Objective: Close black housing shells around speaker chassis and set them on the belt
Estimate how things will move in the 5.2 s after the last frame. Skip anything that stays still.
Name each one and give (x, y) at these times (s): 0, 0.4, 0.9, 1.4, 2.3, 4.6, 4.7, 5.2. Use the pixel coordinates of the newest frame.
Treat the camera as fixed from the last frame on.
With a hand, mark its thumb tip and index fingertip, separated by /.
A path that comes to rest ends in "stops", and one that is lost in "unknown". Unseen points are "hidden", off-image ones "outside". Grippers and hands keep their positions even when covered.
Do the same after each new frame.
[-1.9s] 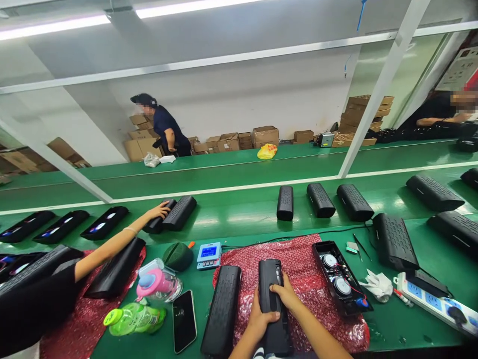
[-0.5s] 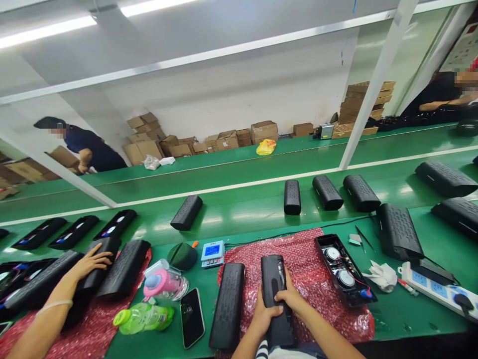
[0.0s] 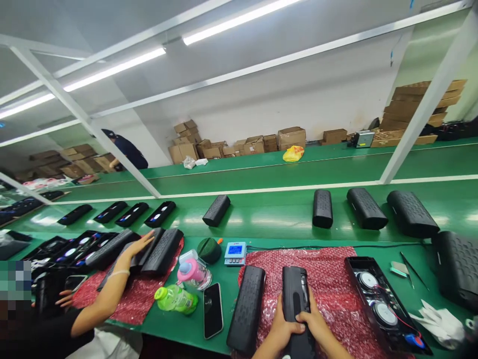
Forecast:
left hand: (302, 330)/(284, 289) (303, 329)/(286, 291) (303, 330)/(283, 290) (302, 329)/(283, 292) (301, 330)/(284, 292) (300, 318)/(285, 289) (300, 319)/(286, 289) (300, 322)/(291, 290)

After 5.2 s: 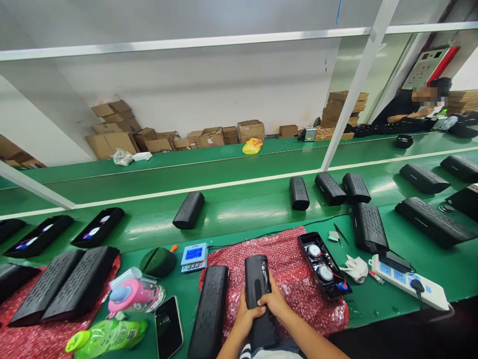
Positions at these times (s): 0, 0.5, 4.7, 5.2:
closed black speaker: (260, 299) (260, 299) (260, 272) (260, 272)
thin black cable: (275, 232) (275, 232) (250, 224) (256, 232)
left hand: (262, 310)/(254, 281) (263, 309)/(253, 280) (214, 246)/(217, 249) (225, 253)/(225, 246)
right hand: (262, 301)/(265, 267) (261, 301)/(261, 268) (267, 237)/(263, 234) unknown

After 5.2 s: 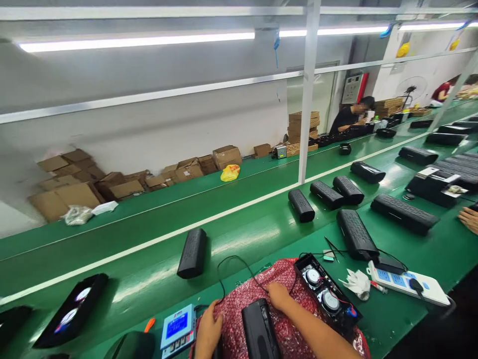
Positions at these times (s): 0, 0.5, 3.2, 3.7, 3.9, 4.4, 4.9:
open speaker chassis: (326, 292) (326, 292) (325, 279) (317, 299) (287, 333) outside outside
black housing shell: (199, 334) (199, 334) hidden hidden outside outside outside
thin black cable: (250, 271) (272, 300) (277, 318) stops
left hand: (218, 312)/(218, 301) (229, 309)/(232, 288) unknown

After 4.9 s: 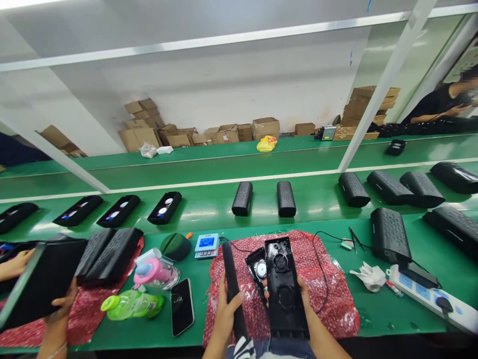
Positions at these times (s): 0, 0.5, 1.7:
black housing shell: (285, 287) (310, 302) (271, 285)
black housing shell: (233, 291) (220, 299) (220, 303)
left hand: (239, 289)/(225, 271) (237, 299)/(221, 281) (263, 288)/(255, 276)
right hand: (297, 277)/(266, 285) (303, 315)/(293, 277) (269, 289)/(276, 264)

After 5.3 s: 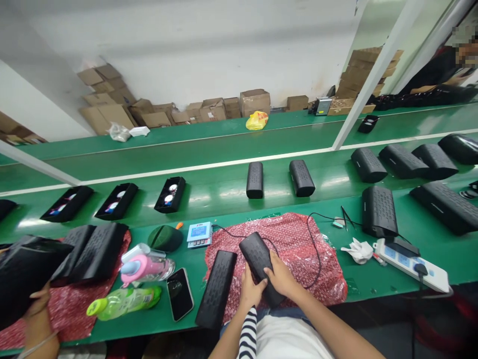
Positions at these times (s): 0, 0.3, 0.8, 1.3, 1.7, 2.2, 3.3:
left hand: (263, 280)/(248, 259) (261, 275)/(245, 258) (259, 245)/(248, 232) (257, 243)/(250, 239) (258, 244)/(251, 238) (258, 244)/(251, 239) (242, 252)/(229, 242)
right hand: (268, 268)/(269, 250) (271, 265)/(270, 250) (298, 289)/(291, 284) (277, 309)/(277, 311) (271, 310)/(267, 309) (280, 289)/(277, 304) (258, 294)/(268, 265)

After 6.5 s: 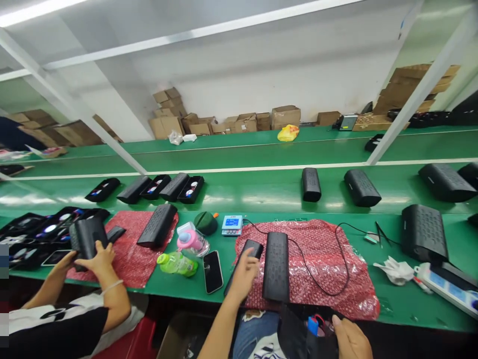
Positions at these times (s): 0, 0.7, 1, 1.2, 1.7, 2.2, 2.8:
black housing shell: (244, 266) (237, 265) (234, 253) (243, 253) (311, 278) (321, 270) (325, 267)
open speaker chassis: hidden (333, 285) (313, 268) (316, 269) (329, 247) (329, 247) hidden
left hand: (257, 266)/(252, 251) (233, 264)/(241, 261) (211, 259)/(245, 257) (223, 257)/(255, 258) (294, 296)/(307, 259) (287, 273)/(280, 248) (284, 275)/(275, 251)

